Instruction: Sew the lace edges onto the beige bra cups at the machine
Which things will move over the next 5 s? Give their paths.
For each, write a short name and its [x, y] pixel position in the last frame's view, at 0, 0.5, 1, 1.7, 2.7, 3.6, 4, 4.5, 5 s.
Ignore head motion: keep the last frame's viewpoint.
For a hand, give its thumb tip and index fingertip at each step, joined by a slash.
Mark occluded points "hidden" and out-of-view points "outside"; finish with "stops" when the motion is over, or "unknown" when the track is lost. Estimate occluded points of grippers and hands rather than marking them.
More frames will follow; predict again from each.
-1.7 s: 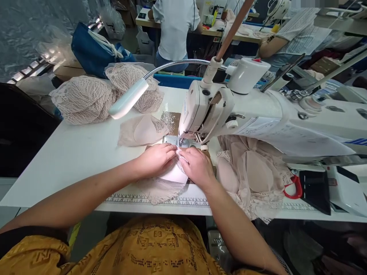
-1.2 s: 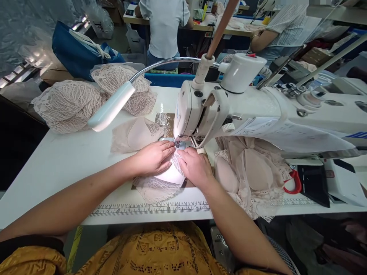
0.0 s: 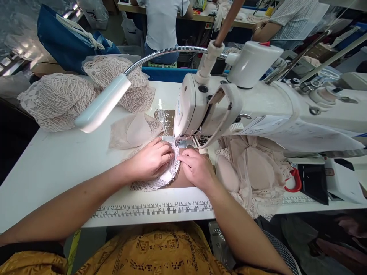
beige bra cup with lace: [161, 171] [160, 170] [157, 166] [157, 163] [158, 158] [153, 153] stops
left hand: [172, 162]/[175, 158] [170, 164]/[179, 159] [166, 157]/[174, 152] [166, 158]/[172, 151] [161, 155]/[164, 145] [170, 160]/[175, 157] [167, 160]/[177, 158] [167, 158]/[176, 152] [167, 156]/[177, 150]
right hand: [185, 160]/[175, 160] [187, 158]/[176, 154] [185, 158]/[174, 153] [181, 160]/[173, 157] [168, 172]/[167, 165] [169, 171]/[169, 168] [182, 159]/[174, 153] [183, 156]/[175, 149] [183, 156]/[176, 149]

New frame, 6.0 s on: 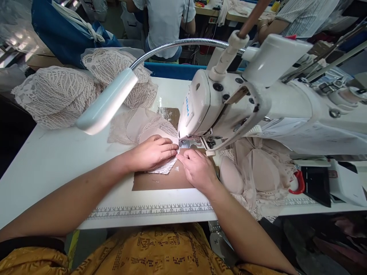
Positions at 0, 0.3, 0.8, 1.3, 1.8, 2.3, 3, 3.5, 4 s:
beige bra cup with lace: [157, 144] [157, 141] [157, 137] [156, 136] [157, 136] [156, 137] [157, 133] [157, 130] [151, 133]
left hand: [171, 159]/[178, 155] [172, 159]/[179, 151] [177, 162]/[178, 141] [174, 163]/[178, 150] [174, 162]/[181, 152] [175, 164]/[181, 154] [172, 157]/[181, 151] [172, 151]/[180, 146] [171, 158]/[171, 145]
right hand: [185, 161]/[176, 157] [186, 159]/[177, 154] [188, 158]/[180, 151] [188, 162]/[180, 157] [188, 161]/[180, 156] [187, 165]/[178, 162] [186, 162]/[179, 158] [188, 158]/[179, 148] [188, 156]/[181, 149]

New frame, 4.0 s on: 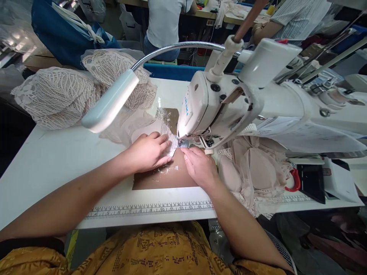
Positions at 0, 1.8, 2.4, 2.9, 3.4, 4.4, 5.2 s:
beige bra cup with lace: [150, 133] [158, 150] [152, 148] [151, 141] [150, 138] [148, 133] [142, 130]
left hand: [171, 158]/[171, 145] [166, 145]/[153, 150] [160, 168]/[160, 164] [172, 163]/[175, 158] [173, 161]/[176, 150] [165, 152]/[174, 150] [166, 150]/[170, 138]
right hand: [187, 155]/[180, 148] [174, 163]/[178, 150] [180, 174]/[176, 175] [184, 176]/[179, 167] [182, 172]/[179, 164] [181, 163]/[177, 154] [198, 163]/[196, 153]

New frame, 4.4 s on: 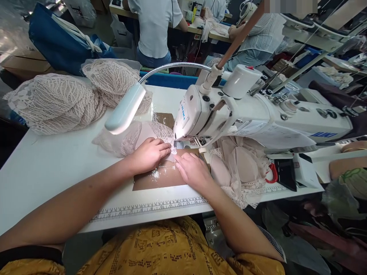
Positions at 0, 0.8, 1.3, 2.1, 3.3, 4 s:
beige bra cup with lace: [146, 137] [141, 134] [155, 174] [155, 177] [159, 165] [156, 153]
dark metal thread snips: hidden hidden [200, 163] [195, 171] [180, 165] [180, 168]
left hand: [163, 154]/[171, 151] [164, 151]/[167, 140] [161, 198]/[167, 202] [159, 159]/[164, 145] [169, 159]/[175, 152] [167, 160]/[176, 155]
right hand: [178, 163]/[173, 155] [193, 163]/[191, 153] [204, 167]/[199, 156] [191, 169]/[186, 165] [182, 163]/[174, 155] [182, 166]/[173, 159]

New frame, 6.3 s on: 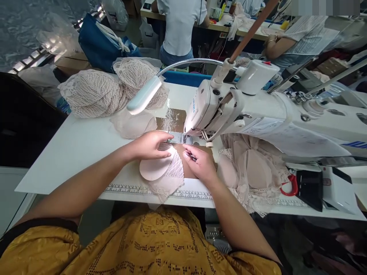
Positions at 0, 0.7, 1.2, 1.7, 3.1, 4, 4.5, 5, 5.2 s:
beige bra cup with lace: [161, 168] [163, 172] [163, 170] [163, 172] [169, 176] [158, 178] [158, 185] [155, 177] [178, 184]
beige bra cup with lace: [134, 124] [134, 124] [134, 124] [134, 124] [134, 124] [134, 124] [134, 124] [145, 135] [139, 157]
dark metal thread snips: [191, 156] [191, 157] [191, 158] [190, 158] [192, 158] [188, 156] [174, 168] [161, 178] [187, 180]
left hand: [171, 155]/[175, 140] [177, 160]/[175, 159] [176, 155]/[178, 155] [177, 159]/[178, 160] [150, 158]/[149, 157] [170, 157]/[168, 159] [174, 165]/[167, 170] [155, 132]/[156, 120] [152, 140]/[153, 138]
right hand: [185, 154]/[181, 146] [181, 155]/[178, 145] [184, 159]/[181, 153] [180, 157]/[178, 156] [185, 161]/[186, 163] [184, 157]/[180, 152] [173, 161]/[172, 161] [168, 179]/[160, 178] [194, 181]/[187, 183]

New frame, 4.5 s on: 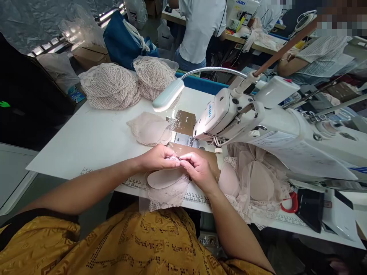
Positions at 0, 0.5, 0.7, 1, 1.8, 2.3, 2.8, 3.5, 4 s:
beige bra cup with lace: [167, 182] [163, 174] [184, 184] stops
beige bra cup with lace: [151, 129] [155, 132] [145, 153] [144, 157] [149, 158] [149, 164] [149, 163] [150, 166] [149, 158]
dark metal thread snips: [180, 168] [165, 176] [191, 181] [203, 168] [182, 154] [183, 153] [183, 155] [178, 153] hidden
left hand: [182, 165]/[173, 168] [165, 130]/[167, 119] [161, 138]/[161, 137] [167, 141]/[164, 143] [163, 147]/[169, 137] [173, 155]/[172, 156] [174, 153]/[171, 157] [170, 158]/[170, 159] [163, 149]/[164, 149]
right hand: [181, 161]/[179, 161] [173, 178]/[164, 176] [197, 183]/[190, 185] [195, 165]/[191, 164] [175, 155]/[179, 161] [174, 154]/[175, 157] [181, 150]/[177, 149] [171, 154]/[174, 149] unknown

